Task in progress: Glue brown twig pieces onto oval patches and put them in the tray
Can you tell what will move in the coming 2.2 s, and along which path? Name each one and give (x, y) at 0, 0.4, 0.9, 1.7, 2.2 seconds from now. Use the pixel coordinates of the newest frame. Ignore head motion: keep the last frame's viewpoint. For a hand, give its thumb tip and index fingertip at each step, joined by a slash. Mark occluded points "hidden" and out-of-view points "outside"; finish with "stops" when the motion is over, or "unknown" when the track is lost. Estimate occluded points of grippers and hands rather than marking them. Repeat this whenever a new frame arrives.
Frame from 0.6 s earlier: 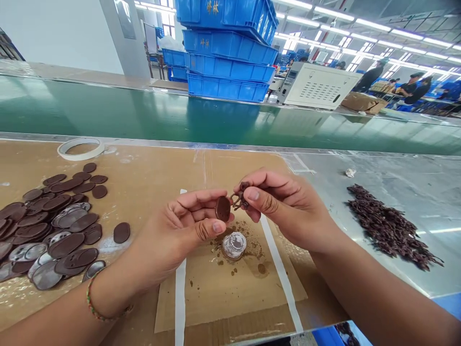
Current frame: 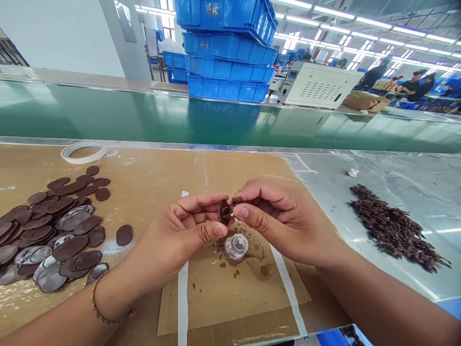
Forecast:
brown oval patch: (225, 212) (221, 215) (218, 227) (224, 229) (223, 230)
brown twig piece: (231, 207) (227, 210) (222, 219) (235, 220) (230, 221)
left hand: (233, 224)/(231, 197) (231, 219)/(224, 201) (229, 215)/(221, 221) (228, 219)/(217, 222) (228, 223)/(219, 185)
right hand: (235, 209)/(234, 213) (228, 212)/(235, 222) (224, 212)/(237, 228) (242, 212)/(243, 226) (222, 214)/(241, 227)

